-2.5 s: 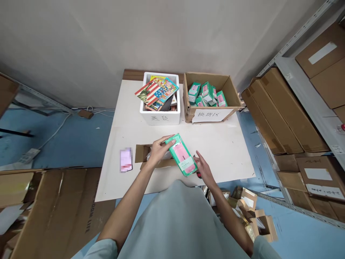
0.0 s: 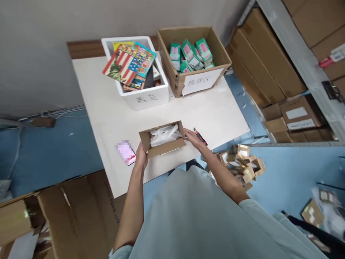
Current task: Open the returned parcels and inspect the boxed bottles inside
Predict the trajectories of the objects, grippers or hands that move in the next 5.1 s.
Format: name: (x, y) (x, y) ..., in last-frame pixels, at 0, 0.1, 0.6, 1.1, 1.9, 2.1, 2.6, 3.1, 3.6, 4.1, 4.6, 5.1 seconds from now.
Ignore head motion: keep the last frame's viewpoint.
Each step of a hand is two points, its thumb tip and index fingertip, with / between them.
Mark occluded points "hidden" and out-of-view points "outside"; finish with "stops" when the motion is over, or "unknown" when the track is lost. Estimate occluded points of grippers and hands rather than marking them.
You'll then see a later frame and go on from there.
open cardboard box with white packing: (164, 138) (175, 139) (234, 151) (272, 172) hidden hidden hidden hidden hidden hidden hidden hidden
medium taped parcel with label and dark patch: hidden hidden hidden hidden hidden hidden hidden (72, 252) (72, 252) (72, 252) (72, 252) (84, 242)
left hand: (151, 139)/(153, 136) (157, 137)/(159, 135) (223, 136)/(221, 134) (270, 157)/(265, 156) (254, 152)/(253, 149) (246, 152)/(246, 146) (205, 170)/(206, 159) outside/(104, 242) outside outside outside (96, 251)/(102, 249)
right hand: (182, 130)/(179, 129) (194, 132)/(190, 130) (254, 159)/(245, 157) (291, 189)/(279, 184) (270, 161)/(263, 160) (265, 157)/(257, 155) (238, 155)/(231, 151) (141, 199)/(143, 188) outside outside outside/(63, 254) (88, 240)/(90, 229)

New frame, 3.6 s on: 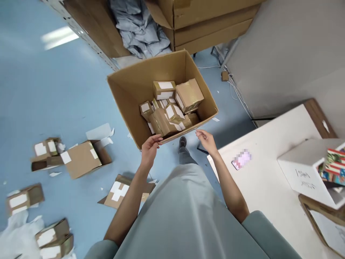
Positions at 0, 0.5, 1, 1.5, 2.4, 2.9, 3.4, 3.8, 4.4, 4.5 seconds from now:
medium taped parcel with label and dark patch: (161, 122) (161, 122) (161, 122) (160, 124) (153, 112) (144, 107) (145, 111) stops
small parcel with white labels: (174, 113) (174, 113) (174, 113) (174, 113) (174, 113) (174, 113) (168, 114) (169, 112) (139, 92) (132, 93)
left hand: (159, 145)/(161, 136) (152, 131)/(152, 127) (155, 130)/(157, 127) (158, 137)/(155, 138) (141, 110)/(134, 107) (150, 115)/(149, 111) (163, 115)/(165, 111) (170, 115)/(166, 115) (141, 85)/(133, 78) (138, 84)/(133, 80)
right hand: (197, 133)/(195, 132) (168, 118)/(167, 118) (165, 121)/(165, 122) (167, 131)/(171, 129) (159, 101)/(163, 104) (166, 112)/(167, 111) (165, 117)/(171, 116) (173, 109)/(172, 112) (148, 87)/(146, 92) (142, 95)/(142, 99)

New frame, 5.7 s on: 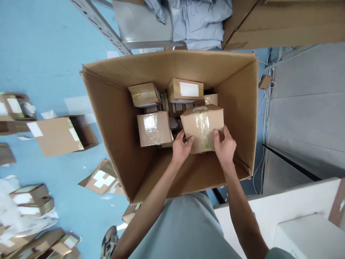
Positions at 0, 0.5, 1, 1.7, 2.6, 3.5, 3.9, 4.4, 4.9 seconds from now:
large parcel with yellowish tape: (203, 129) (139, 114) (159, 116) (137, 123) (139, 125) (148, 132) (143, 131) (141, 128) (138, 128)
oblong parcel with two white labels: (185, 91) (185, 91) (185, 91) (184, 94) (188, 109) (125, 85) (134, 82) stops
left hand: (192, 136)/(190, 129) (128, 163)/(105, 146) (149, 160)/(151, 145) (140, 153)/(138, 133) (148, 156)/(142, 133) (127, 152)/(137, 146) (116, 150)/(123, 145) (128, 156)/(126, 146) (126, 154)/(127, 147)
right hand: (216, 131)/(221, 124) (176, 152)/(179, 136) (190, 144)/(186, 142) (173, 97)/(186, 83) (182, 113)/(197, 106) (133, 115)/(95, 91) (155, 149)/(153, 133) (201, 146)/(202, 132) (199, 144)/(199, 136)

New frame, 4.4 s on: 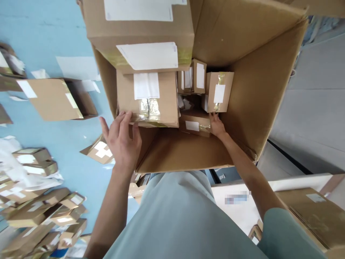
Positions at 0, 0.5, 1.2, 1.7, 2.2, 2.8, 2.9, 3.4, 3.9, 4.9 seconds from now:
large parcel with yellowish tape: (148, 98) (143, 98) (145, 95) (144, 92) (158, 95) stops
long parcel with white label: (195, 124) (197, 122) (202, 124) (214, 133) (250, 173) (266, 238) (263, 240) (240, 237) (235, 227) (233, 223)
left hand: (135, 123)/(134, 112) (133, 121)/(134, 114) (137, 120)/(136, 114) (169, 137)/(153, 115) unknown
right hand: (206, 128)/(209, 114) (204, 127)/(205, 118) (207, 139)/(201, 119) (223, 166)/(225, 134) (261, 236)/(298, 204) outside outside outside (269, 249)/(276, 241) (213, 194)/(211, 182)

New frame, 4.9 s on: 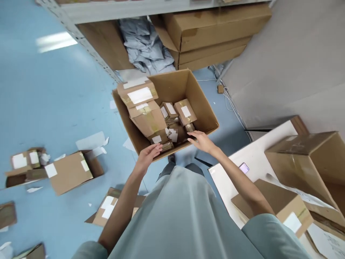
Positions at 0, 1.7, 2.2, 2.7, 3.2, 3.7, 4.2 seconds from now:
medium taped parcel with label and dark patch: hidden hidden (152, 118) (152, 120) (157, 119) (159, 102) (185, 98)
large parcel with yellowish tape: (148, 118) (155, 112) (186, 103) (172, 106) stops
left hand: (162, 146)/(161, 144) (143, 108)/(141, 110) (180, 118)/(178, 115) (149, 133)/(144, 133) (156, 129)/(152, 126) (169, 114)/(152, 104) (179, 96)/(177, 91)
right hand: (188, 139)/(185, 134) (163, 104)/(163, 100) (176, 100)/(177, 92) (168, 123)/(169, 121) (166, 123)/(171, 122) (175, 95)/(178, 92) (188, 76)/(193, 72)

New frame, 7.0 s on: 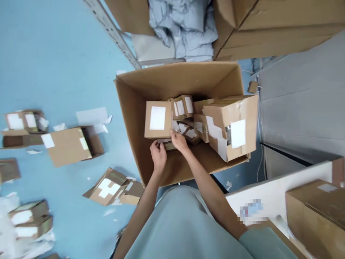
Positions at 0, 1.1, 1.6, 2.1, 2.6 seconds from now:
medium taped parcel with label and dark patch: (231, 128) (224, 138) (276, 229) outside outside
right hand: (169, 133)/(169, 132) (251, 151)/(253, 139) outside outside outside

